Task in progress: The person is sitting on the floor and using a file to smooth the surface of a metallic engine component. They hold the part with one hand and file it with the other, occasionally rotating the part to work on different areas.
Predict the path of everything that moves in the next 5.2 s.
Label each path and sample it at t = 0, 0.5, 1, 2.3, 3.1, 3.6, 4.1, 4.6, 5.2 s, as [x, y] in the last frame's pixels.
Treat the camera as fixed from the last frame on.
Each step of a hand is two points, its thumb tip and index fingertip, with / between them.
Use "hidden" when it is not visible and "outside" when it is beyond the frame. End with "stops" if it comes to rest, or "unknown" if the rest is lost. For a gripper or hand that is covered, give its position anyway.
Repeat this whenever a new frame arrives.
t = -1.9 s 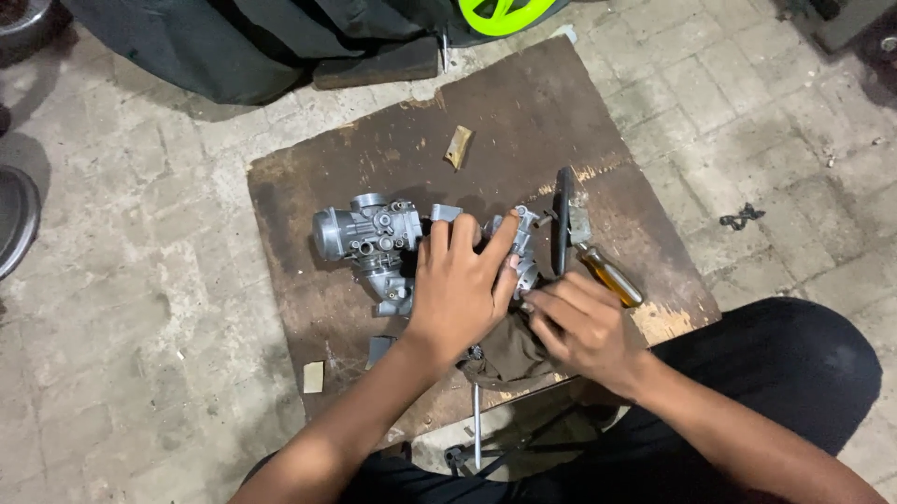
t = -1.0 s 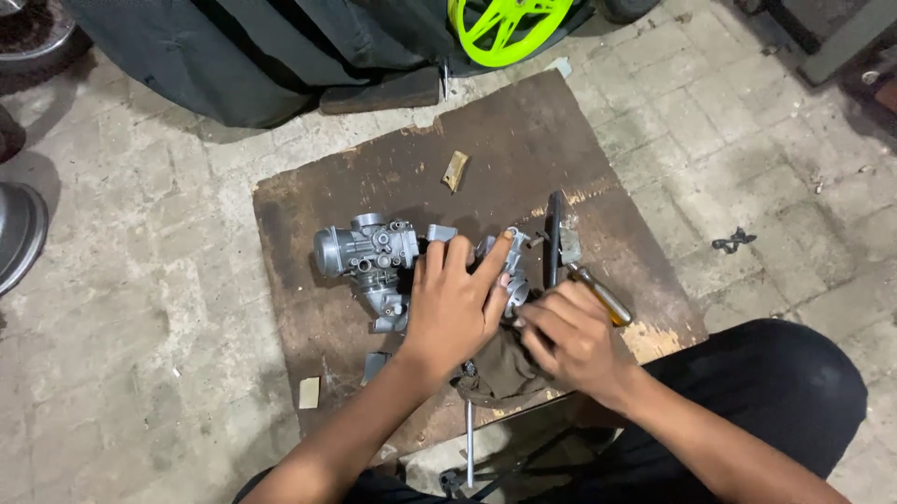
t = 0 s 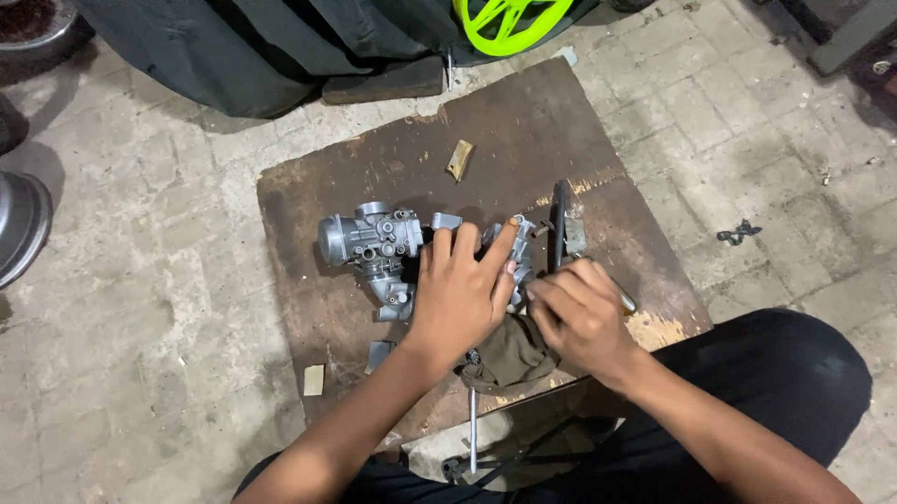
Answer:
small dark piece of sandpaper: [528, 291] [522, 303] [519, 303] [531, 274] [535, 266] [535, 268] [536, 275] [535, 276] [529, 289]
right hand: [532, 287]/[527, 287] [531, 306]/[527, 302] [521, 334]/[514, 307] [523, 282]/[531, 259] [547, 273]/[548, 272] [544, 280]/[545, 286] [542, 280]/[542, 271] [557, 297]/[535, 270] [555, 317]/[527, 291]

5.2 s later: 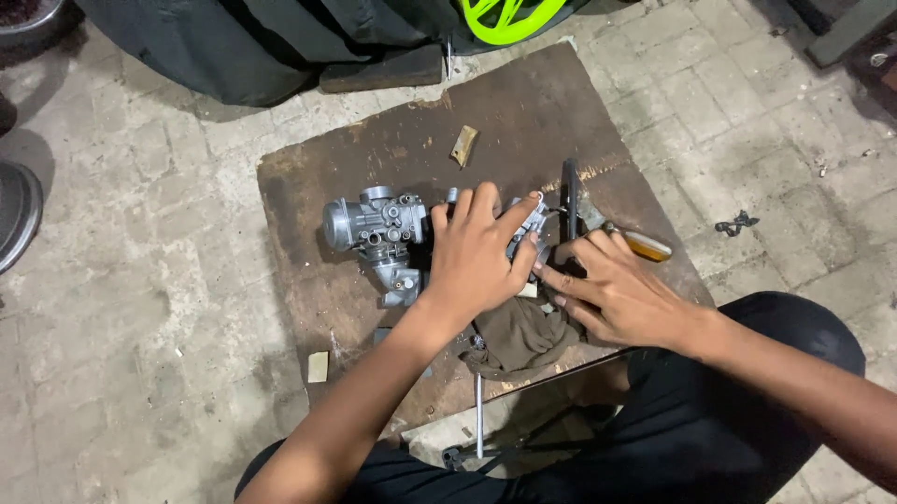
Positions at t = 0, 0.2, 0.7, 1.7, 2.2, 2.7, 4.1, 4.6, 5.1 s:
small dark piece of sandpaper: [538, 269] [537, 265] [538, 271] [533, 287] [562, 265] [547, 269] [526, 281] [532, 273] [525, 282]
left hand: [525, 238]/[534, 200] [525, 237]/[530, 199] [523, 245]/[527, 202] [524, 267]/[523, 210] [514, 300]/[521, 212] [509, 290]/[502, 240] [511, 295]/[504, 207] [515, 296]/[484, 196] [516, 299]/[482, 203]
right hand: [563, 297]/[536, 271] [557, 296]/[525, 260] [549, 289]/[538, 275] [537, 289]/[531, 289] [577, 259]/[566, 258] [556, 269]/[549, 267] [530, 284]/[525, 287] [537, 274]/[534, 275] [536, 286]/[523, 286]

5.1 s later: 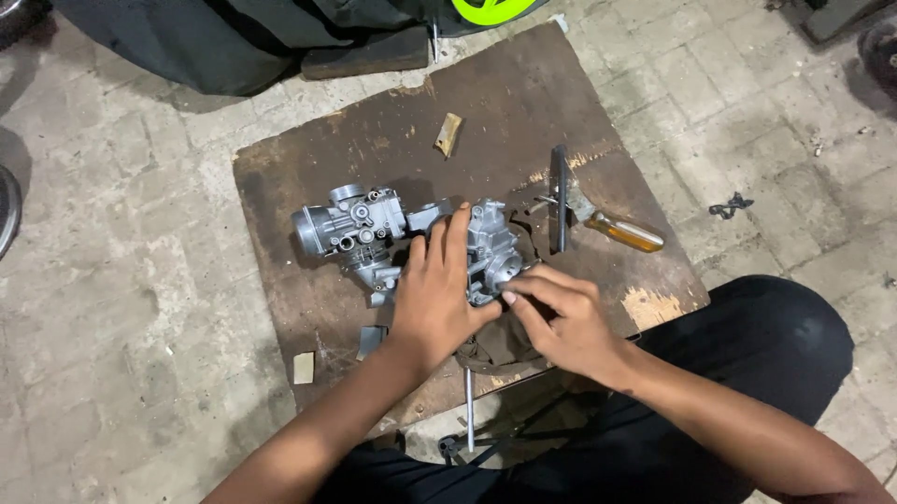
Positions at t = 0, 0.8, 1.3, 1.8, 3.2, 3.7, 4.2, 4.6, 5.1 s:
small dark piece of sandpaper: [503, 288] [501, 279] [503, 277] [502, 276] [505, 268] [505, 281] [495, 281] [500, 289] [504, 291]
left hand: [497, 303]/[460, 204] [503, 301]/[463, 205] [504, 287]/[464, 207] [505, 284]/[463, 206] [513, 294]/[451, 214] [498, 293]/[455, 207] [496, 301]/[494, 225] [485, 300]/[494, 231] [501, 290]/[481, 228]
right hand: [514, 292]/[501, 293] [515, 313]/[504, 284] [529, 324]/[505, 272] [535, 340]/[509, 276] [527, 329]/[505, 268] [528, 326]/[501, 282] [508, 340]/[494, 283] [516, 348]/[507, 284] [525, 362]/[516, 287]

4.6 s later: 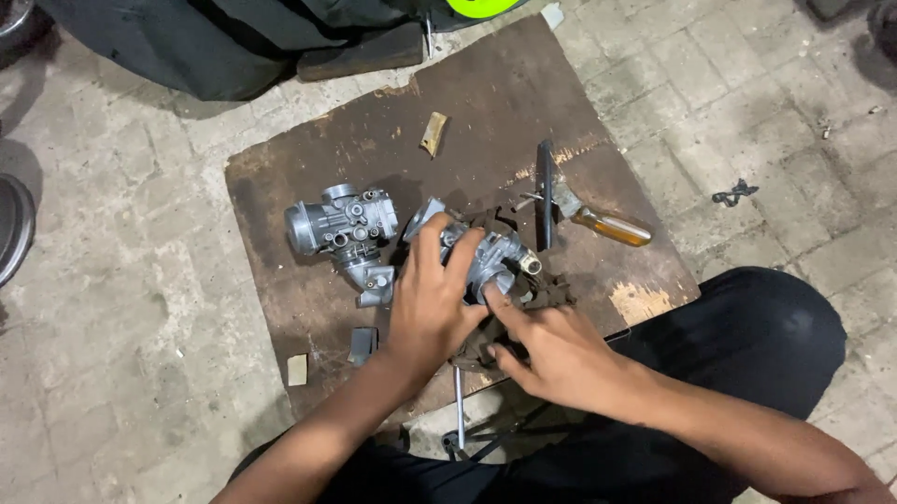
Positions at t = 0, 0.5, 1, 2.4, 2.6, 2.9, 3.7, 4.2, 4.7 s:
small dark piece of sandpaper: [489, 288] [492, 290] [497, 272] [494, 281] [494, 281] [495, 284] [498, 274] [497, 286] [490, 290]
left hand: [474, 299]/[479, 231] [490, 289]/[468, 228] [481, 292]/[473, 223] [486, 291]/[472, 231] [488, 292]/[471, 231] [489, 292]/[470, 230] [482, 296]/[471, 227] [477, 294]/[471, 231] [461, 293]/[469, 235]
right hand: [505, 347]/[495, 283] [514, 360]/[504, 286] [517, 336]/[510, 267] [519, 352]/[502, 285] [519, 351]/[503, 290] [521, 354]/[507, 296] [529, 325]/[512, 272] [527, 339]/[505, 284] [517, 364]/[488, 288]

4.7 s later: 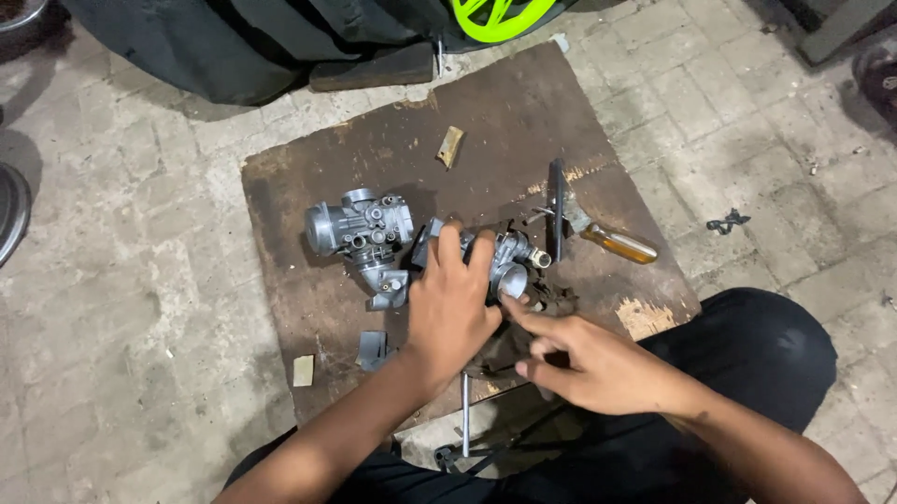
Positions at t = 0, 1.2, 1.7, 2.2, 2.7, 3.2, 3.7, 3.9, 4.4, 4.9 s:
left hand: [473, 299]/[485, 242] [493, 304]/[487, 240] [493, 307]/[489, 239] [487, 307]/[489, 239] [484, 308]/[490, 242] [487, 310]/[492, 245] [495, 306]/[489, 245] stops
right hand: [528, 370]/[501, 295] [542, 360]/[517, 290] [541, 349]/[520, 286] [531, 360]/[510, 296] [528, 337]/[520, 286] [528, 343]/[520, 287] [523, 354]/[506, 290] [527, 345]/[512, 292] [524, 366]/[510, 296] [538, 381]/[516, 299]

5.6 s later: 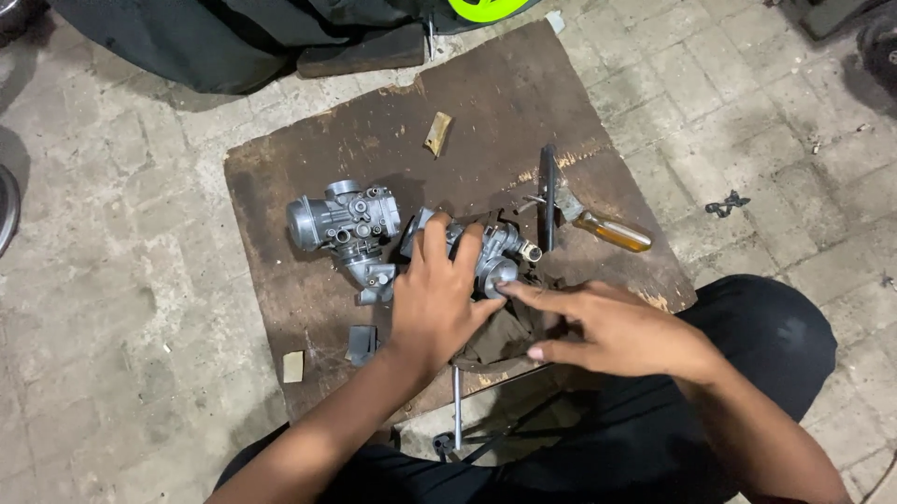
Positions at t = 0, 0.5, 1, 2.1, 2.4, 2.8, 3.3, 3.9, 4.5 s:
right hand: [539, 351]/[516, 287] [527, 370]/[507, 293] [526, 363]/[511, 284] [519, 355]/[506, 279] [523, 352]/[507, 278] [524, 341]/[508, 281] [520, 330]/[501, 278] [519, 328]/[505, 273] [503, 355]/[512, 284]

